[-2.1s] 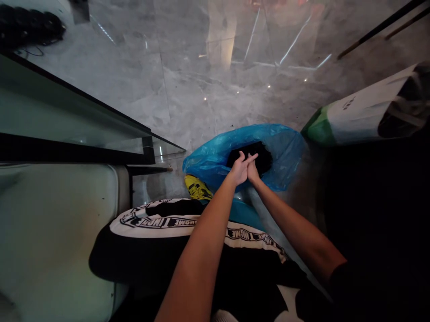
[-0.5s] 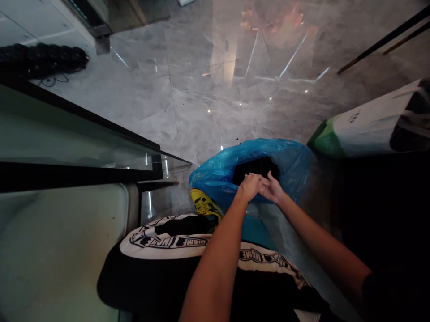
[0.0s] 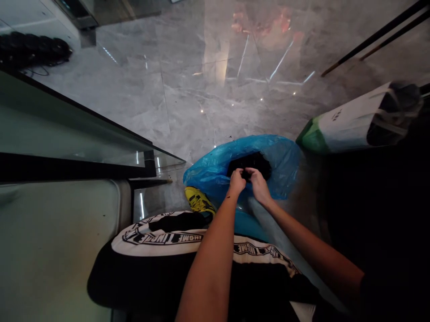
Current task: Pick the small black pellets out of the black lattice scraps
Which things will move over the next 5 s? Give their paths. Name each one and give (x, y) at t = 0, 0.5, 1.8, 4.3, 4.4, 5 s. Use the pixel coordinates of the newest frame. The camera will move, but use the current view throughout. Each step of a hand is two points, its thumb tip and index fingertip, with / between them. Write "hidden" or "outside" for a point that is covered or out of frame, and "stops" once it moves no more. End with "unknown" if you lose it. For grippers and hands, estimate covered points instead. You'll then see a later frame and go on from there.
right hand: (242, 175)/(240, 170) (236, 220)/(217, 201) (299, 163)/(272, 163) unknown

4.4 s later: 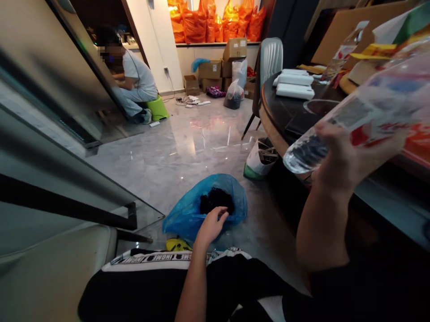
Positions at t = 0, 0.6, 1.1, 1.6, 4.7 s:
clear plastic water bottle: (359, 116) outside outside outside outside
left hand: (231, 212)/(230, 210) outside outside outside outside
right hand: (305, 133)/(275, 126) outside outside outside outside

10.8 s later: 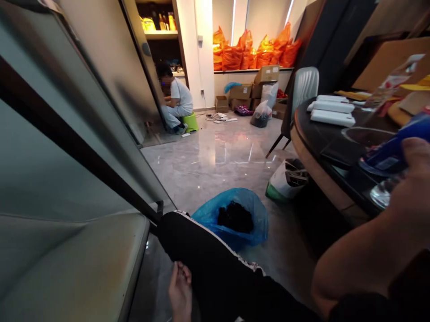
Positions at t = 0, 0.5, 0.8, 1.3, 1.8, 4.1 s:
left hand: (181, 263)/(180, 266) (174, 274)/(177, 280) (159, 320)/(167, 307) outside outside outside

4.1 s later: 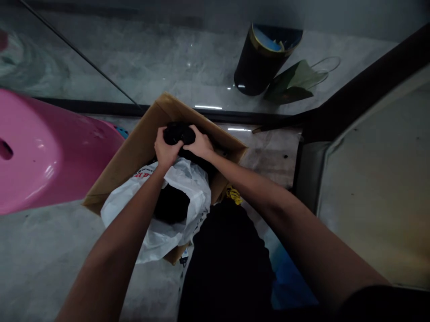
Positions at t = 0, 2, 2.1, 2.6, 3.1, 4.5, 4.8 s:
bunch of black lattice scraps: (179, 135) outside outside outside stops
left hand: (180, 141)/(170, 128) (399, 109)/outside (411, 107)/outside outside unknown
right hand: (184, 146)/(186, 126) outside outside outside unknown

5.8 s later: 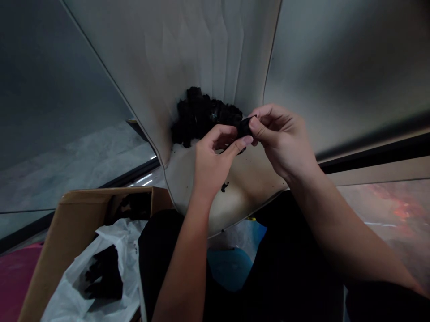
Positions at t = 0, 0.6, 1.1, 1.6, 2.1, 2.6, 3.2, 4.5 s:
black lattice strip: (241, 136) (233, 139) (228, 141) (227, 144) (231, 133) (232, 134) (231, 142) (261, 126)
left hand: (259, 135)/(241, 142) (240, 135)/(238, 140) (239, 130)/(232, 142) (236, 143)/(234, 141) (237, 134)/(228, 129) (246, 134)/(235, 129) (255, 138)/(236, 137) (196, 131)/(197, 124)
right hand: (241, 117)/(250, 124) (238, 132)/(232, 123) (236, 143)/(232, 122) (233, 144)/(236, 139) (241, 132)/(247, 112) (229, 142)/(244, 132) (224, 144)/(241, 142) (301, 97)/(307, 93)

